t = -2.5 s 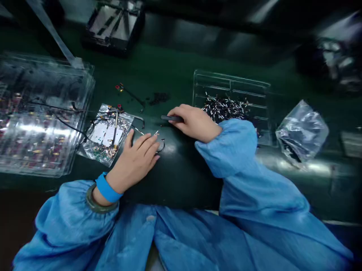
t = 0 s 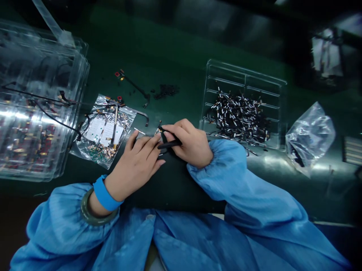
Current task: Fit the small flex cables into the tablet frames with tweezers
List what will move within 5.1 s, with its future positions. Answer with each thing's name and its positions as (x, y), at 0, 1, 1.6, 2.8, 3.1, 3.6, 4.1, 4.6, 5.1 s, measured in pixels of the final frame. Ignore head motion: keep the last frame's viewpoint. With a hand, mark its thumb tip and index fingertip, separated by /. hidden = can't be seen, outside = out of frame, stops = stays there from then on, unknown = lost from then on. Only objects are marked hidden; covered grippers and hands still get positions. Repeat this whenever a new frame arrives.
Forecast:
black tweezers: (169, 144) (168, 132) (164, 138) (171, 91) (168, 90) (183, 124) (184, 132) (172, 144) (165, 160)
small black and silver flex cable: (162, 152) (164, 151) hidden (166, 158) (166, 158) (169, 155) (172, 145) (170, 143) (169, 142)
small black and silver flex cable: (158, 129) (157, 127) (157, 127) (149, 136) stops
left hand: (162, 159)/(163, 146) (162, 159)/(163, 144) (162, 161)/(163, 143) (155, 162)/(158, 154) (150, 162)/(156, 158) (161, 164)/(164, 150) (171, 168)/(172, 149) (172, 171)/(172, 151) (171, 172)/(173, 151)
right hand: (167, 135)/(161, 127) (169, 131)/(165, 130) (162, 132)/(160, 132) (172, 97)/(171, 95) (176, 97)/(172, 93) (178, 129)/(177, 126) (176, 134)/(174, 134) (172, 143)/(168, 142) (174, 153)/(168, 140)

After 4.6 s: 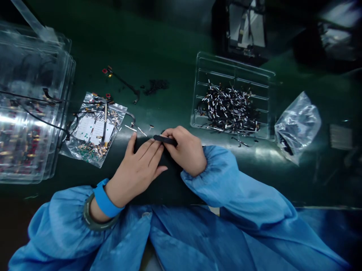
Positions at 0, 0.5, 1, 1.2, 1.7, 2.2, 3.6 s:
black tweezers: (165, 140) (158, 156) (160, 154) (168, 149) (164, 151) (164, 153) (189, 138)
small black and silver flex cable: (162, 139) (160, 138) (161, 138) (161, 137) (161, 137) (160, 138) (161, 147)
left hand: (165, 166)/(165, 147) (164, 168)/(166, 146) (160, 163)/(164, 146) (161, 164)/(163, 148) (162, 165)/(162, 148) (161, 164)/(162, 148) (151, 147)/(148, 150)
right hand: (165, 139)/(161, 138) (166, 148)/(161, 137) (168, 150)/(161, 137) (170, 148)/(162, 136) (169, 148)/(161, 135) (170, 150)/(161, 137) (181, 139)/(171, 132)

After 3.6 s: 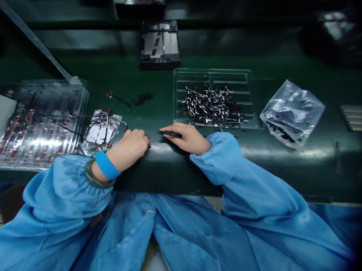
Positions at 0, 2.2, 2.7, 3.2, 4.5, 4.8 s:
black tweezers: (173, 135) (288, 156) (319, 151) (316, 132) (216, 129) (201, 129)
tablet frame with silver panel: (161, 42) (131, 33) (149, 98) (168, 172) (173, 174) (173, 174)
left hand: (142, 144)/(141, 147) (122, 44)/(116, 44) unknown
right hand: (166, 136)/(158, 131) (297, 147)/(270, 143) (298, 134)/(297, 133) (295, 123)/(297, 125) (196, 133)/(194, 134) (189, 130)/(185, 134)

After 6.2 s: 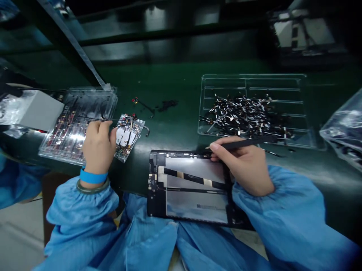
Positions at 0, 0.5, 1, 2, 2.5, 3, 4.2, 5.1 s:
black tweezers: (240, 144) (246, 142) (254, 143) (254, 142) (265, 142) (206, 145) (208, 152) (283, 146)
long flex cable with red tip: (144, 105) (144, 99) (145, 92) hidden hidden hidden hidden hidden
small black and silver flex cable: hidden hidden hidden (172, 109) (178, 115) hidden (196, 133) hidden
left hand: (117, 130)/(113, 125) (141, 102)/(145, 103) (138, 102)/(141, 101) (164, 118)/(162, 118) (171, 123)/(172, 126) (193, 137)/(194, 139) (189, 140)/(187, 134) (120, 161)/(128, 155)
right hand: (211, 145)/(212, 148) (214, 143)/(216, 145) (239, 138)/(225, 145) (237, 135)/(223, 141) (241, 135)/(226, 136) (202, 137)/(199, 139) (204, 141)/(197, 140) (250, 133)/(243, 122)

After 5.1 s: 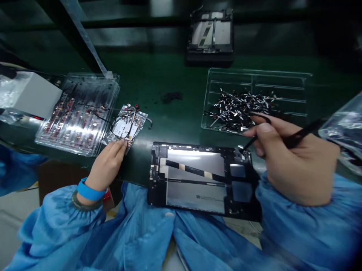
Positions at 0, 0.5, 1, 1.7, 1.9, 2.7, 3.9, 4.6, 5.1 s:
black tweezers: (288, 140) (209, 169) (199, 169) (214, 178) (216, 177) (246, 183) (280, 198) (260, 178) outside
tablet frame with silver panel: (201, 181) (201, 181) (201, 181) (203, 176) (203, 175) (205, 178) (160, 117) (189, 150) (213, 177)
right hand: (257, 126)/(250, 115) (215, 159)/(205, 152) (209, 161)/(203, 153) (225, 166)/(211, 159) (225, 165)/(214, 157) (256, 173)/(239, 160) (250, 190)/(235, 171) (227, 162)/(224, 157) outside/(316, 141)

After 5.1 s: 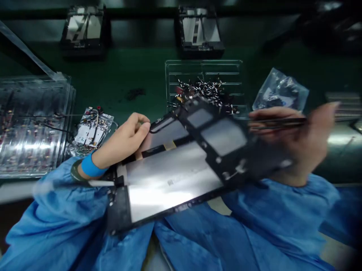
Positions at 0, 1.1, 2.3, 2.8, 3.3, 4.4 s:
black tweezers: (278, 123) (187, 136) (179, 131) (178, 132) (178, 134) (207, 124)
tablet frame with silver panel: (178, 166) (162, 171) stops
left hand: (149, 125)/(151, 126) (160, 155)/(163, 151) (165, 152)/(166, 152) (160, 140)/(165, 152) (154, 132)/(164, 152) (159, 158)/(163, 143)
right hand: (323, 110)/(244, 117) (165, 141)/(170, 141) (170, 128)/(172, 141) (168, 129)/(172, 140) (169, 129)/(173, 140) (183, 123)/(187, 131)

